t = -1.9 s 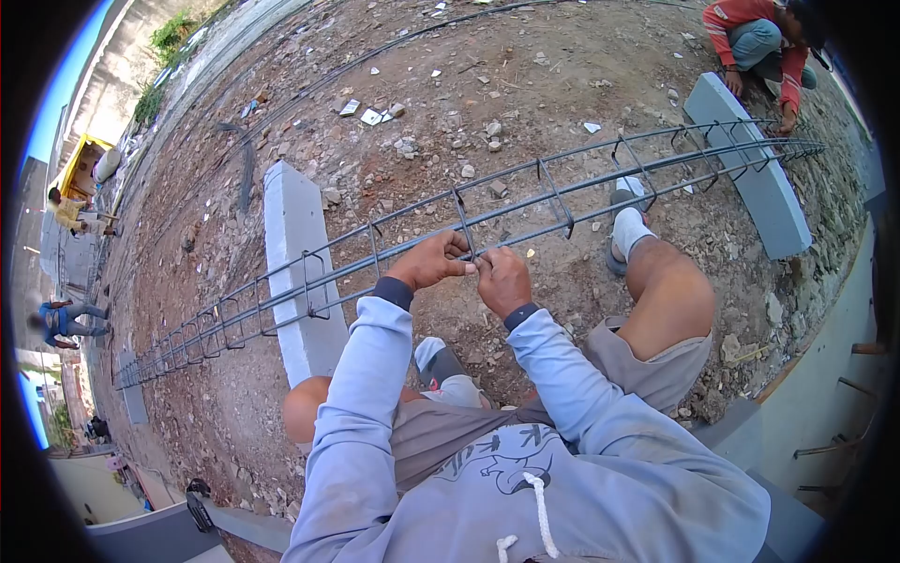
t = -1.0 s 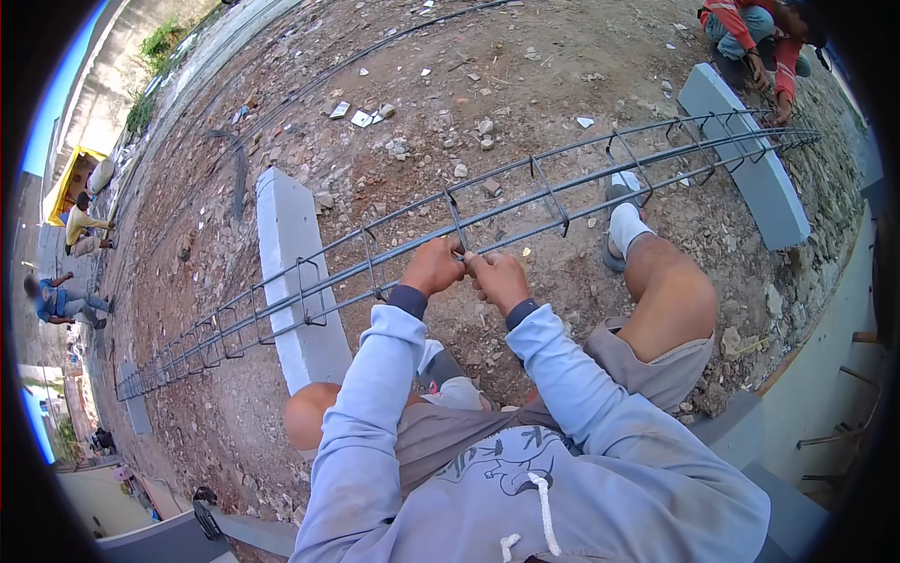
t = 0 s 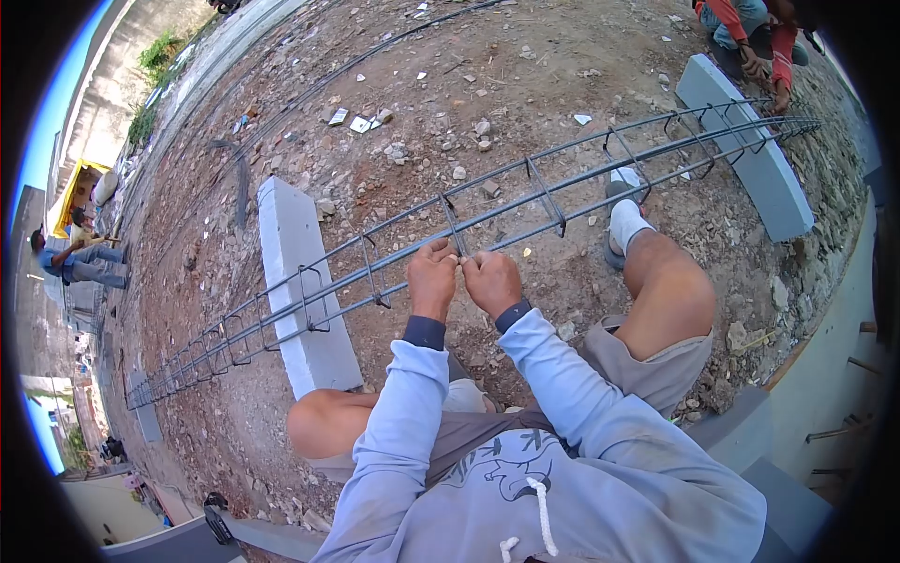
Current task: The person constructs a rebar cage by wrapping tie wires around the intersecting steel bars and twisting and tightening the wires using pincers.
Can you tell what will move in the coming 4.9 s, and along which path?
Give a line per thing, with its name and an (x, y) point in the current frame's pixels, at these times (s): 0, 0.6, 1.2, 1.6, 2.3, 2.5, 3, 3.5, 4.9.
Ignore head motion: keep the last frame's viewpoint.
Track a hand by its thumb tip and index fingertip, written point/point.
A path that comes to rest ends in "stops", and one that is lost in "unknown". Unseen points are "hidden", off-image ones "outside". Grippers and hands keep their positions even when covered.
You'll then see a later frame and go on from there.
dark steel pincers: hidden hidden hidden (492, 332) (492, 332) (492, 332) (511, 317) (533, 313) (507, 278)
left hand: (452, 256)/(445, 241) (451, 266)/(459, 251) (451, 268)/(461, 261) (463, 254)/(453, 259) (468, 252)/(455, 269) (468, 254)/(452, 268) (470, 256)/(452, 267) (459, 267)/(476, 273) (468, 270)/(482, 269)
right hand: (465, 258)/(474, 269) (466, 261)/(475, 270) (476, 291)/(479, 286) (494, 291)/(495, 290) (495, 249)/(499, 249) (475, 289)/(483, 289) (507, 317)/(526, 299) (528, 313)/(535, 305) (541, 293)/(537, 276)

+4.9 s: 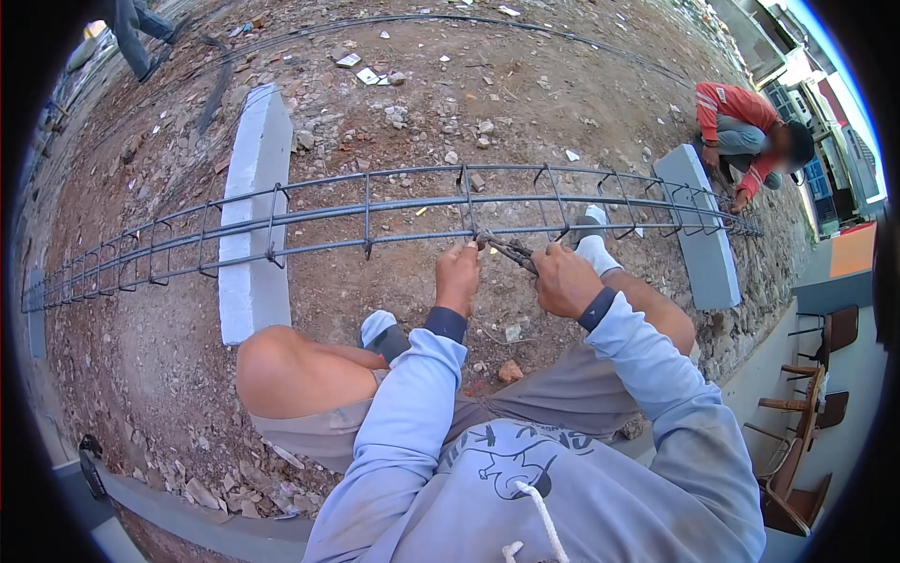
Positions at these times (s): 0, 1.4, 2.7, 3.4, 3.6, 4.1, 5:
dark steel pincers: (523, 258) (514, 296) (530, 274) (521, 287) (529, 281) (530, 277) (538, 273)
left hand: (473, 242)/(483, 246) (506, 245)/(521, 257) (502, 233)/(516, 248) (501, 237)/(517, 245) (506, 231)/(515, 245) (510, 229)/(518, 249) (499, 224)/(516, 239)
right hand: (544, 281)/(543, 265) (516, 273)/(510, 296) (546, 317)/(565, 289) (525, 305)/(530, 328) (548, 338)/(580, 302) (556, 316)/(569, 301) (552, 309)/(569, 280)

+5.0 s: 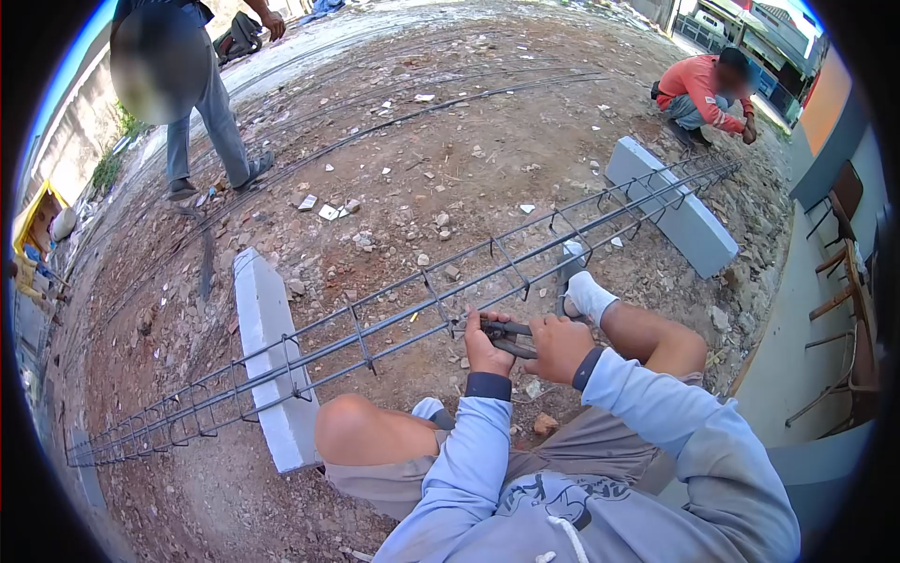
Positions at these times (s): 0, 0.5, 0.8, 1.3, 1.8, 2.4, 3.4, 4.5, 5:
dark steel pincers: (506, 336) (508, 334) (500, 343) (502, 358) (505, 352) (502, 363) (557, 359) (553, 352) (553, 352)
thin tie wire: (458, 325) (458, 323) (453, 328) (456, 329) (460, 327) (455, 327) (498, 318) (523, 287) (522, 287)
left hand: (466, 307)/(485, 314) (468, 308)/(482, 313) (465, 309)/(479, 319) (472, 317)/(482, 324) (473, 311)/(490, 327) (473, 315)/(484, 324) (506, 321)/(501, 331) (525, 279)/(514, 294) (526, 281)/(514, 273)
right hand: (533, 360)/(540, 329) (539, 353)/(546, 345) (524, 373)/(539, 374) (514, 379)/(519, 393) (541, 372)/(539, 356) (515, 397)/(528, 381) (557, 354)/(551, 369) (546, 313)/(534, 309) (528, 290)/(521, 286)

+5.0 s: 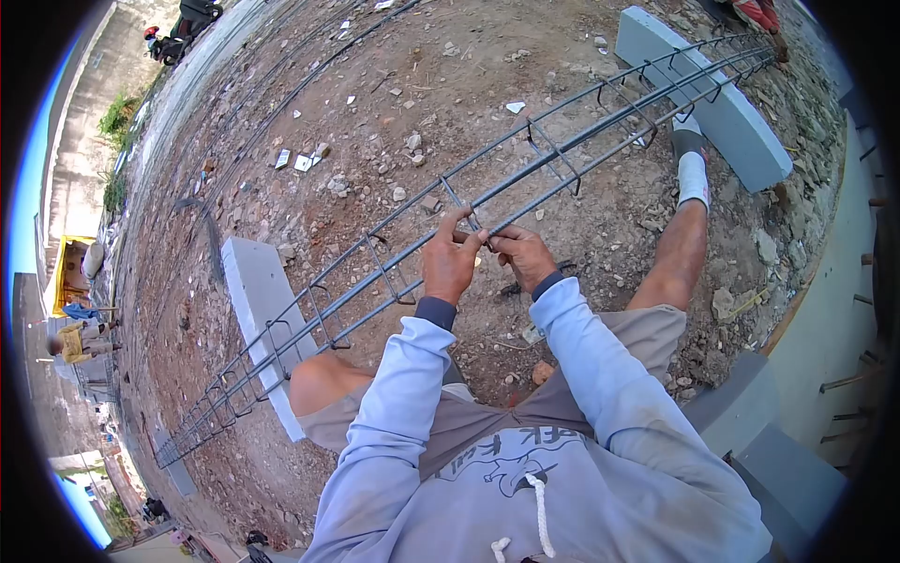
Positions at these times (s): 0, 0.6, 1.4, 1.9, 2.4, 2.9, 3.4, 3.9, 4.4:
left hand: (483, 234)/(469, 222) (484, 233)/(479, 222) (470, 223)/(483, 233) (487, 246)/(470, 224) (487, 255)/(476, 257) (481, 256)/(474, 243) (484, 248)/(487, 258) (476, 236)/(475, 240) (470, 234)/(466, 231)
right hand: (493, 240)/(485, 234) (492, 245)/(491, 245) (489, 245)/(496, 248) (492, 245)/(499, 249) (494, 245)/(504, 248) (484, 236)/(497, 253) stops

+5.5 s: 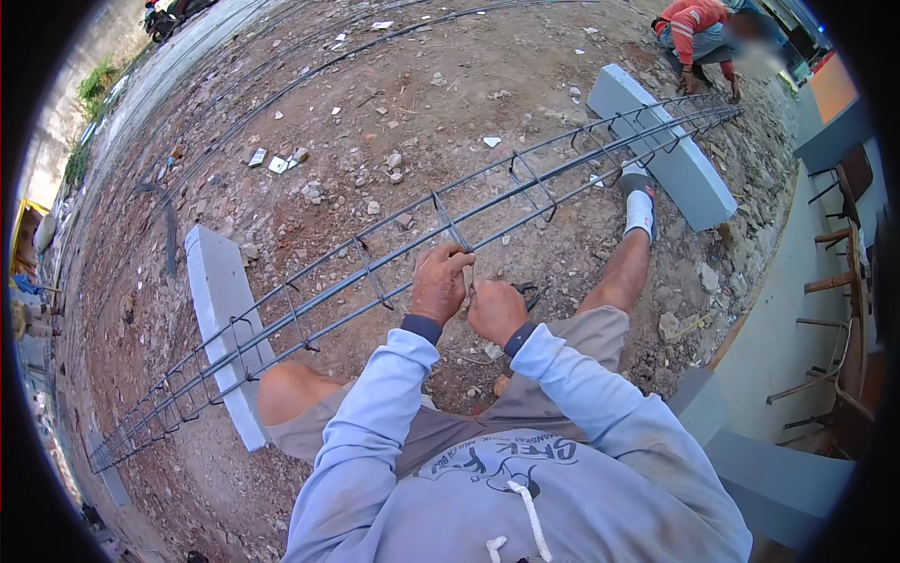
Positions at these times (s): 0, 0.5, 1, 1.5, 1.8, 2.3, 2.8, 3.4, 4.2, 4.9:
dark steel pincers: (498, 331) (498, 331) (498, 331) (498, 331) (527, 307) (600, 257) (586, 275) (445, 267) (459, 302) (452, 319)
left hand: (458, 266)/(470, 255) (464, 252)/(457, 253) (466, 250)/(455, 253) (455, 241)/(447, 248) (466, 269)/(462, 285) (471, 257)/(480, 269) (471, 261)/(480, 269) (472, 266)/(482, 268) (484, 255)/(511, 263) (497, 255)/(508, 281)
right hand: (476, 296)/(480, 296) (478, 308)/(482, 299) (487, 261)/(491, 274) (529, 303)/(533, 314) (519, 311)/(524, 317) (567, 295)/(571, 308) (556, 286)/(543, 266) (535, 289)/(531, 261) (496, 299)/(487, 316) (511, 339)/(519, 332)

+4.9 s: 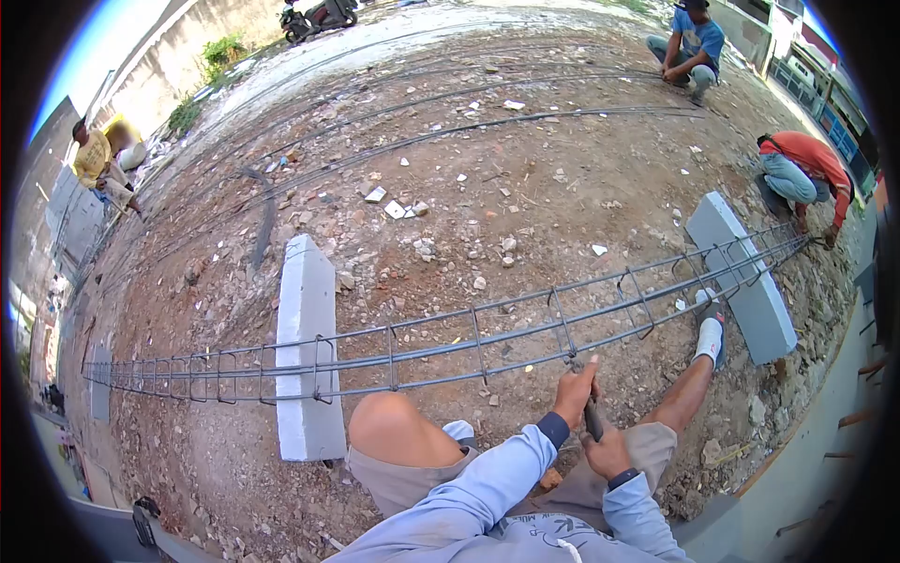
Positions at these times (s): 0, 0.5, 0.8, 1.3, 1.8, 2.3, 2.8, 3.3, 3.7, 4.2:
right hand: (583, 437)/(591, 432) (586, 443)/(600, 432) (576, 443)/(582, 443) (589, 447)/(605, 437) (582, 434)/(584, 440) (587, 435)/(590, 437) (586, 438)/(594, 435) (577, 441)/(569, 453) (583, 439)/(600, 433) (572, 436)/(573, 445)

